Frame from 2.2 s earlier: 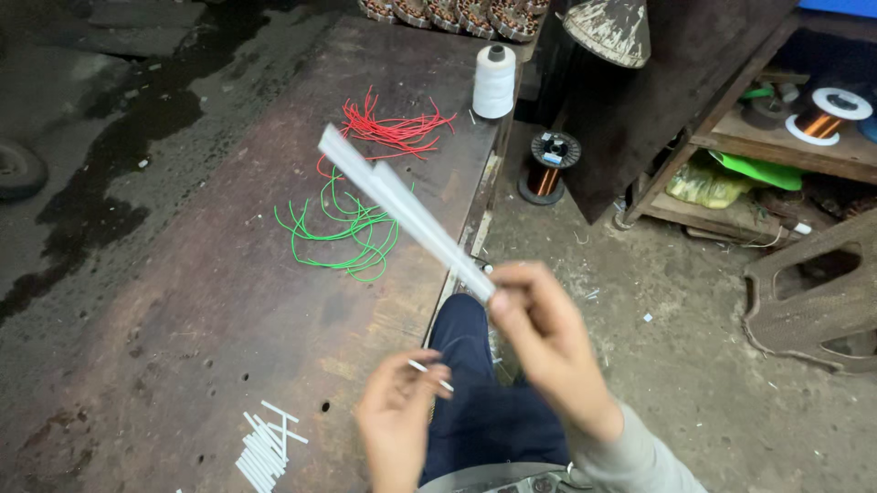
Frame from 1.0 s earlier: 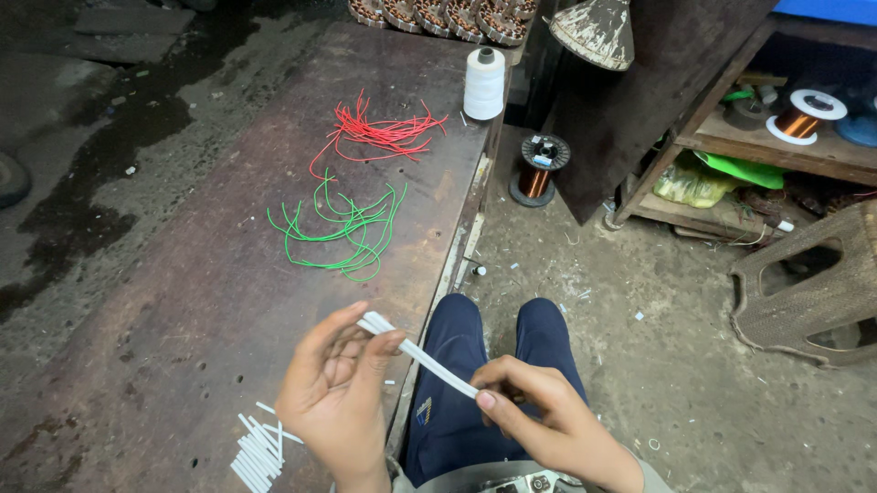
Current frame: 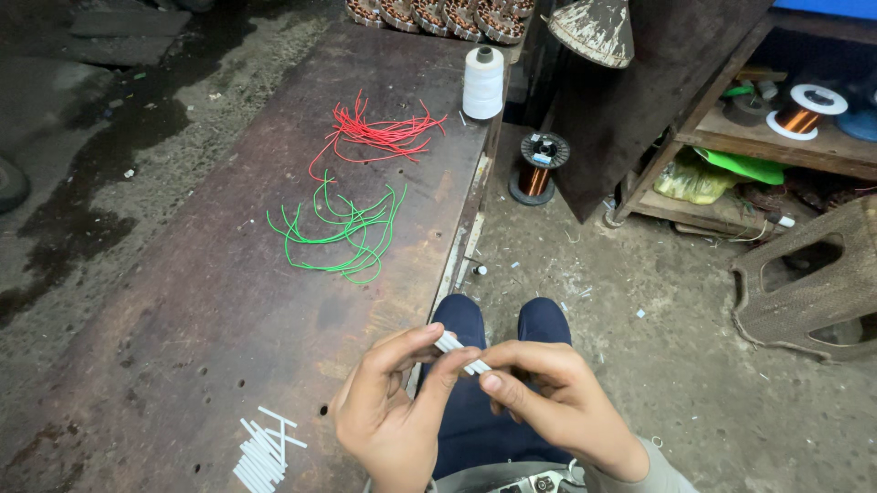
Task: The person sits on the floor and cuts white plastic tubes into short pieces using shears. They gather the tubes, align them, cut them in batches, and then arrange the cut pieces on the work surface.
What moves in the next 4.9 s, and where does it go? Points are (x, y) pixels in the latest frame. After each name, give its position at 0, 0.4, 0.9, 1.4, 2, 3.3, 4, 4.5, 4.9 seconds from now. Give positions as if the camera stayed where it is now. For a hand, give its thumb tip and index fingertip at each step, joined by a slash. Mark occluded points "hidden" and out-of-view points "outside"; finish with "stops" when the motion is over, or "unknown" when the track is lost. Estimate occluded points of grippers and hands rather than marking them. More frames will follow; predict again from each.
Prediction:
long white plastic tubes: (466, 356) (451, 353) (459, 368) (461, 386) (462, 376) (482, 365) (485, 400) stops
left hand: (462, 352)/(429, 326) (458, 355)/(410, 333) (442, 367)/(419, 341) (438, 384)/(416, 368) (458, 384)/(440, 362) (459, 370)/(446, 348) (461, 365)/(448, 332) (468, 360)/(451, 326) (466, 359)/(447, 326)
right hand: (487, 381)/(475, 375) (478, 381)/(460, 368) (476, 388)/(467, 380) (479, 403)/(472, 392) (483, 391)/(480, 375) (507, 383)/(495, 361) (498, 384)/(490, 374) (498, 375)/(484, 368) (491, 383)/(480, 378)

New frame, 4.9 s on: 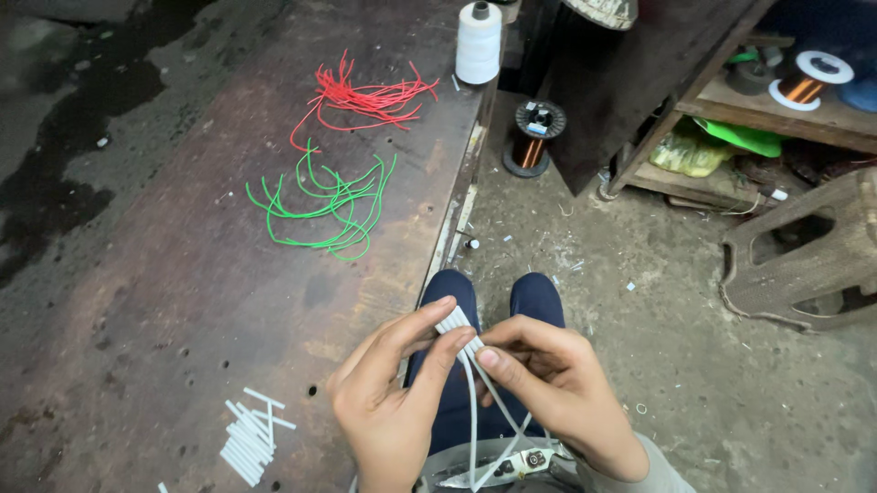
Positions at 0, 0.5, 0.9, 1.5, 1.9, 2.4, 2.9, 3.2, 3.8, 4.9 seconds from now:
long white plastic tubes: (476, 373) (476, 370) (482, 342) (500, 361) (474, 326) (473, 326) (344, 284) (317, 280) (316, 269) (344, 254)
large metal shears: (526, 461) (526, 461) (526, 461) (526, 461) (526, 461) (526, 461) (526, 461) (534, 461) (517, 408) (332, 353)
left hand: (459, 333)/(440, 299) (464, 334)/(444, 305) (467, 329)/(447, 302) (475, 322)/(459, 300) (486, 334)/(471, 310) (479, 327)/(469, 312) (275, 313)/(265, 301) (243, 312)/(233, 306) (238, 312)/(236, 307) (279, 293)/(275, 284)
right hand: (485, 357)/(473, 351) (481, 351)/(461, 351) (476, 356)/(466, 335) (480, 340)/(472, 343) (481, 342)/(478, 335) (471, 332)/(470, 321) (554, 451)/(550, 428) (579, 456)/(562, 436) (574, 457)/(541, 421) (369, 387)/(347, 360)

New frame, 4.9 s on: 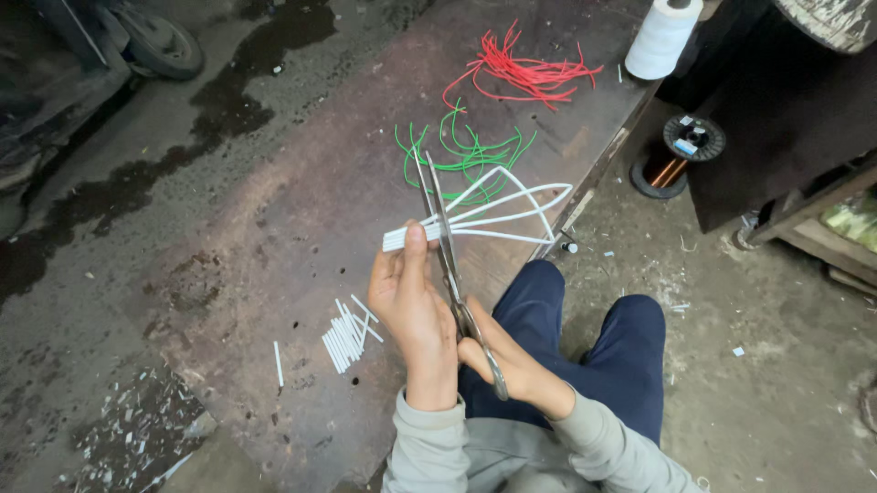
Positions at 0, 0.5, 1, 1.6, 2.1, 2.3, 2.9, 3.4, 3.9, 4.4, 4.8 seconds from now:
long white plastic tubes: (480, 216) (476, 215) (478, 213) (481, 199) (476, 196) (470, 193) (482, 198) (448, 199) (445, 217) (449, 215) (455, 225)
large metal shears: (459, 304) (450, 277) (448, 243) (423, 214) (409, 199) (410, 200) (390, 201) (343, 232) (335, 246) (320, 254) (317, 283)
left hand: (414, 234)/(412, 225) (410, 229)/(409, 222) (413, 221)/(412, 214) (396, 213)/(399, 212) (393, 210)/(394, 207) (391, 209)/(392, 207) (365, 217)/(368, 214) (323, 239)/(325, 236) (310, 252)/(317, 258) (305, 259)/(309, 259) (279, 265)/(286, 266)
right hand: (459, 344)/(445, 313) (450, 341)/(440, 319) (456, 338)/(446, 318) (448, 324)/(439, 311) (444, 319)/(440, 309) (440, 323)/(434, 313) (429, 321)/(420, 312) (401, 330)/(391, 326) (390, 339)/(383, 342) (383, 346)/(380, 348) (380, 380)/(382, 380)

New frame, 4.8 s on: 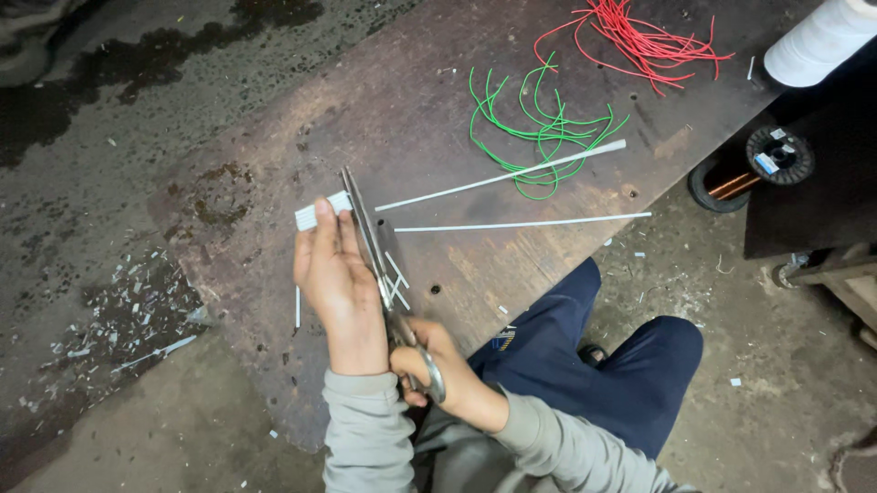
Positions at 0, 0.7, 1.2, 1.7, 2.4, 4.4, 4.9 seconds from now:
long white plastic tubes: (514, 200) (514, 200) (514, 200) (514, 200) (514, 200) (487, 228) (394, 208)
large metal shears: (392, 315) (423, 325) (436, 331) (449, 351) (551, 468) outside outside
batch of short white tube pieces: (323, 211) (353, 283) (378, 365) (359, 377) (326, 343) (350, 359) (350, 359)
left hand: (318, 210)/(325, 213) (349, 261)/(352, 249) (370, 298)/(372, 283) (360, 305)/(363, 285) (343, 325)/(330, 329) unknown
right hand: (395, 359)/(396, 359) (425, 393)/(432, 363) (434, 395)/(451, 366) (434, 406)/(441, 386) outside/(584, 477) (458, 262)/(448, 229) (437, 254)/(409, 210)

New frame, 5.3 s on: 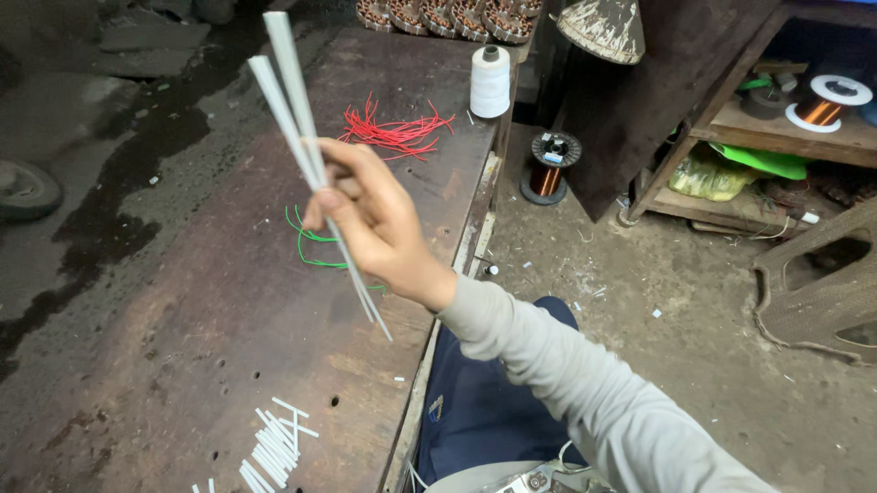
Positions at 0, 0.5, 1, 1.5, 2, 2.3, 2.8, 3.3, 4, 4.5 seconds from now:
long white plastic tubes: (318, 185) (402, 233) (535, 295) (460, 339) (471, 347) (478, 349) (490, 349) (488, 354) (476, 356) (477, 358)
single short white tube piece: hidden (369, 444) (414, 362) (442, 350) (437, 337) (432, 336) (447, 336) hidden hidden hidden
right hand: (323, 204)/(309, 157) (399, 233)/(390, 216) (570, 270)/(537, 263) (472, 361)/(452, 352) (484, 369)/(466, 366) (495, 366)/(481, 364) (498, 368)/(493, 361) (498, 373)/(493, 367) (494, 371)/(476, 375) (498, 375)/(485, 379)

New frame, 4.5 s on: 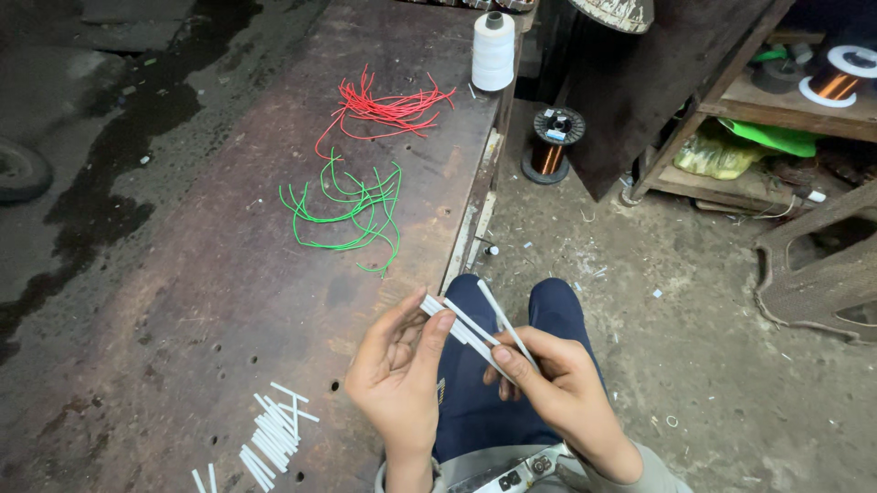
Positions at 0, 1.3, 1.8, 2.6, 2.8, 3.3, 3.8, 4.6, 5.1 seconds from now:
long white plastic tubes: (480, 336) (455, 350) (396, 352) (370, 390) (361, 393) (351, 360) (390, 357) (404, 351) (330, 307)
left hand: (443, 320)/(417, 290) (432, 338)/(417, 307) (346, 385)/(324, 365) (319, 412)/(300, 386) (318, 396)/(291, 367) (337, 360)/(311, 336) (378, 353)/(354, 332) (405, 360)/(394, 341) (283, 338)/(268, 328)
right hand: (500, 352)/(487, 356) (480, 370)/(475, 388) (432, 331)/(418, 325) (405, 359)/(390, 358) (390, 376)/(375, 363) (374, 371)/(361, 366) (390, 373)/(390, 372) (399, 366)/(399, 360) (555, 427)/(551, 394)

